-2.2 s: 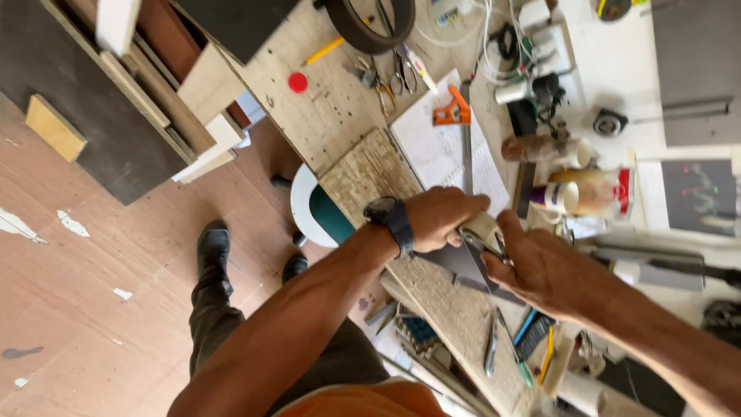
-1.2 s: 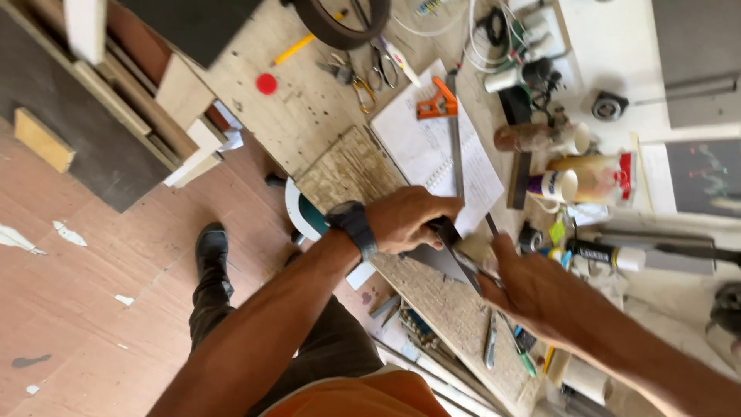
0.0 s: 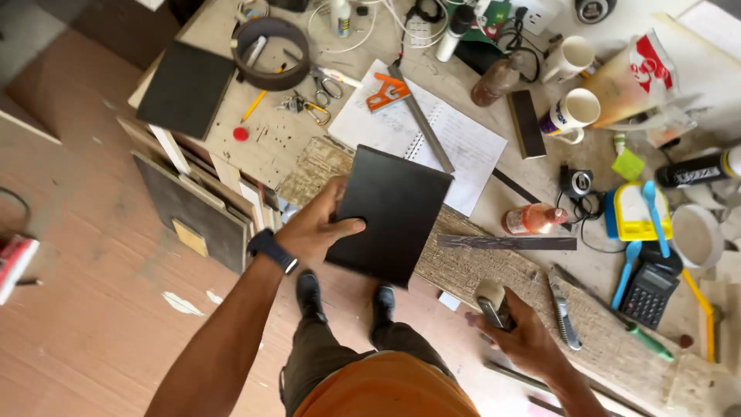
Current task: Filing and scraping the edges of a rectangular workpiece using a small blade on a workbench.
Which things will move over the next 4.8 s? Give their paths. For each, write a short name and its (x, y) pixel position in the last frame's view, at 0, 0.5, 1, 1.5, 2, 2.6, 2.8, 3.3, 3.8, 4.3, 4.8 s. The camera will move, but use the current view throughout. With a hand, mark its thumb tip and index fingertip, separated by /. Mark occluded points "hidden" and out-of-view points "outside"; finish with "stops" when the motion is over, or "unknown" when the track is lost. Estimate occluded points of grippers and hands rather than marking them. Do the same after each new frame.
black rectangular panel: (389, 215) (389, 215) (372, 185) (381, 186) (368, 174) (357, 181) (361, 178) (350, 173) (358, 172) (364, 181) (367, 201)
small hand roller with metal handle: (494, 308) (440, 258) (470, 226) (498, 211) (500, 206) (464, 181) (456, 174) (439, 164) (484, 190) (486, 205) (543, 338)
left hand: (361, 222)/(360, 175) (350, 181)/(363, 202) (326, 161)/(350, 156) (365, 190)/(372, 161) (361, 177)/(372, 157) (362, 183)/(351, 126) (363, 183)/(355, 133) (352, 171)/(345, 134) (363, 183)/(351, 136) (363, 188)/(354, 137) (355, 201)/(364, 179)
right hand: (477, 323)/(476, 307) (423, 266)/(414, 243) (419, 229)/(427, 201) (427, 217)/(442, 205) (417, 205)/(432, 188) (371, 180)/(385, 163) (365, 178)/(372, 153) (328, 161)/(367, 153) (394, 195)/(407, 177) (405, 204)/(426, 190) (532, 342)/(544, 333)

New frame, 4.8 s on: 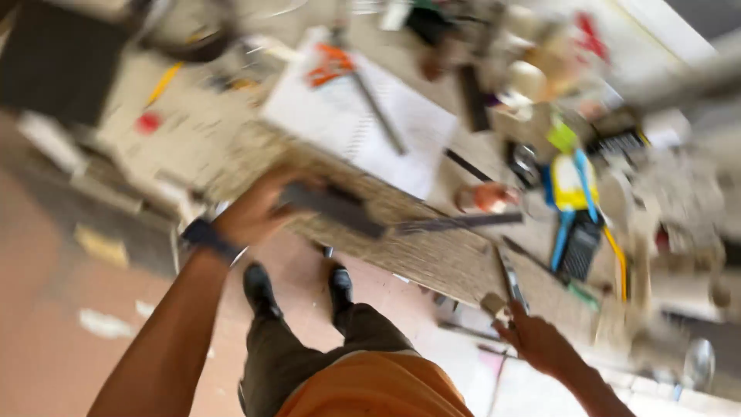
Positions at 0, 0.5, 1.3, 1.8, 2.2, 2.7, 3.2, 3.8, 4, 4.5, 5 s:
black rectangular panel: (332, 208) (350, 241) (333, 206) (334, 191) (336, 183) (338, 178) (337, 175) (336, 179) stops
small hand roller with metal handle: (501, 313) (550, 308) stops
silver utility knife: (512, 281) (512, 281) (434, 315) (357, 309) (354, 291) (351, 268) (339, 268) (335, 277) (329, 263) (323, 264) (325, 254)
left hand: (319, 209)/(327, 182) (325, 292)/(330, 233) (302, 230)/(303, 199) (317, 221)/(330, 192) (359, 201)/(379, 181) (359, 187)/(380, 171) (358, 184)/(378, 170) (355, 189)/(376, 175) (355, 189)/(375, 176) (353, 189)/(373, 175) (349, 190)/(371, 176)
right hand: (499, 327)/(509, 316) (553, 315)/(570, 303) (434, 328)/(431, 316) (367, 323)/(355, 312) (359, 290)/(352, 281) (358, 259)/(351, 270) (344, 260)/(331, 269) (343, 266)/(324, 274) (334, 255)/(319, 255) (328, 254)/(312, 252) (326, 244)/(311, 249)

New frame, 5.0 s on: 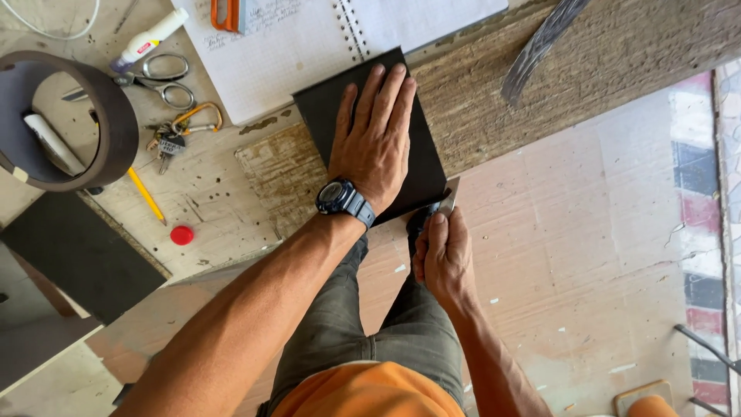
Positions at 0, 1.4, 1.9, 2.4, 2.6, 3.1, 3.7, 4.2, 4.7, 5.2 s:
black rectangular panel: (370, 137) (376, 144) (376, 139) (375, 151) (377, 151) (377, 163) (418, 268) (388, 164) (403, 156) (405, 134)
silver utility knife: (442, 211) (383, 244) (367, 253) (343, 260) (344, 275) (434, 241) (525, 190) (501, 229) (522, 240) (491, 196)
left hand: (403, 126)/(413, 82) (438, 184)/(441, 156) (436, 178)/(439, 149) (423, 161)/(439, 142) (408, 156)/(439, 138) (398, 161)/(408, 131) (347, 285)/(350, 160) (348, 161)/(334, 151) (431, 134)/(456, 100) (432, 119)/(457, 85)
right hand: (438, 215)/(428, 233) (375, 244)/(370, 268) (353, 257)/(343, 277) (334, 267)/(328, 275) (334, 289)/(334, 309) (408, 217)/(410, 224) (457, 239)/(470, 207) (464, 226)/(470, 213) (523, 231)/(502, 220) (495, 201)/(493, 215)

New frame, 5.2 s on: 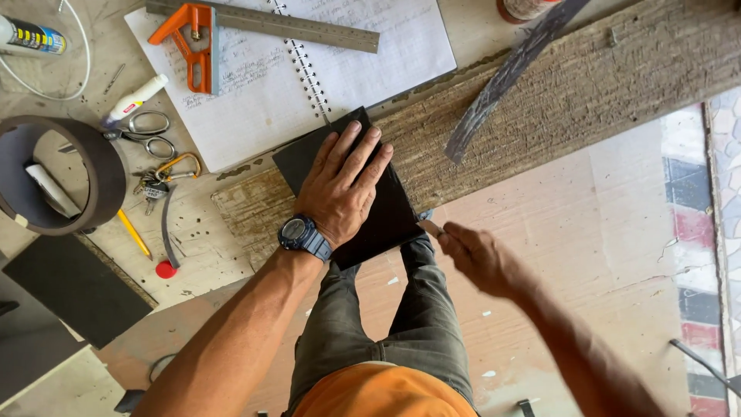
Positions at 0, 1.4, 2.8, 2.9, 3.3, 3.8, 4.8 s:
silver utility knife: (440, 235) (414, 251) (359, 278) (353, 290) (343, 293) (339, 295) (518, 363)
thin edge-banding offcut: hidden hidden (366, 242) (366, 248) (359, 242) (357, 241) (452, 345)
left hand: (374, 174)/(393, 147) (371, 181)/(388, 156) (366, 207)/(369, 223) (361, 206)/(367, 222) (346, 201)/(364, 216) (344, 201)/(365, 214) (423, 315)/(440, 329)
right hand: (442, 241)/(444, 252) (404, 261)/(391, 269) (348, 292)/(338, 315) (344, 295)/(332, 317) (332, 299)/(318, 324) (326, 304)/(316, 318) (472, 379)/(465, 346)

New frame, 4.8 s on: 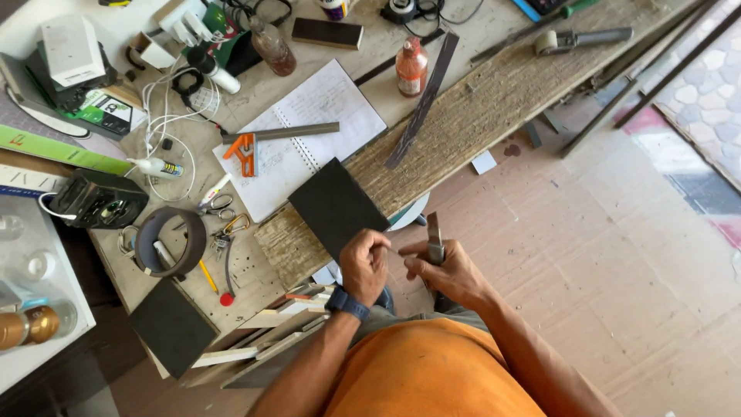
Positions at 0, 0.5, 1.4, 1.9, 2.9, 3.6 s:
silver utility knife: (435, 247) (493, 145) outside (487, 73) (368, 174) (591, 137)
thin edge-banding offcut: (227, 265) (227, 265) (227, 265) (227, 265) (340, 213) (499, 150)
thin edge-banding offcut: (394, 251) (463, 155) (467, 25) (468, 112) (349, 206) (520, 136)
left hand: (375, 243)/(387, 246) (368, 237)/(387, 212) (403, 218)/(403, 203) (373, 208)/(368, 202) (331, 213)/(329, 213) (537, 158)/(525, 160)
right hand: (405, 261)/(400, 247) (469, 162)/(462, 161) (480, 11)/(495, 4) (486, 104)/(478, 109) (349, 203)/(351, 198) (547, 138)/(544, 144)

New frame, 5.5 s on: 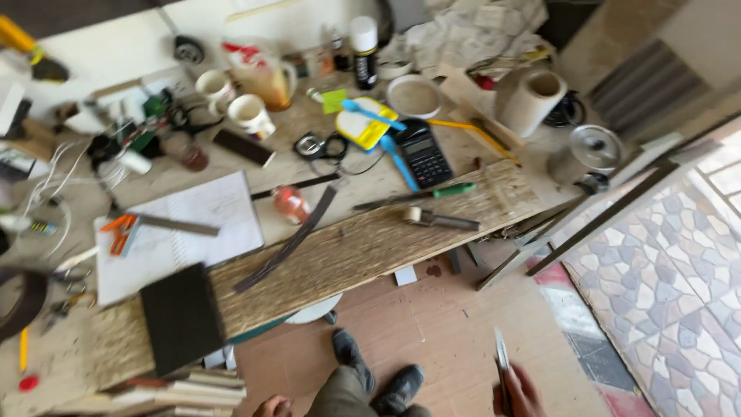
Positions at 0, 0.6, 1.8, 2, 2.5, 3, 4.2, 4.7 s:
black rectangular panel: (183, 317) (183, 317) (185, 318) (185, 315) (156, 322) (136, 326) (191, 348) (174, 358)
silver utility knife: (504, 368) (386, 181) (361, 185) stops
left hand: (289, 399)/(292, 405) outside (167, 370)/(170, 375) (164, 367)/(166, 370) (131, 381)/(132, 369) (79, 364)/(90, 334) (112, 375)/(126, 355) (89, 361)/(101, 343)
right hand: (496, 387)/(497, 362) (390, 192)/(388, 175) (217, 340)/(227, 335) (212, 342)/(221, 336) (189, 350)/(188, 339) (186, 351)/(185, 340) (239, 312)/(244, 308) (229, 325)/(241, 316)

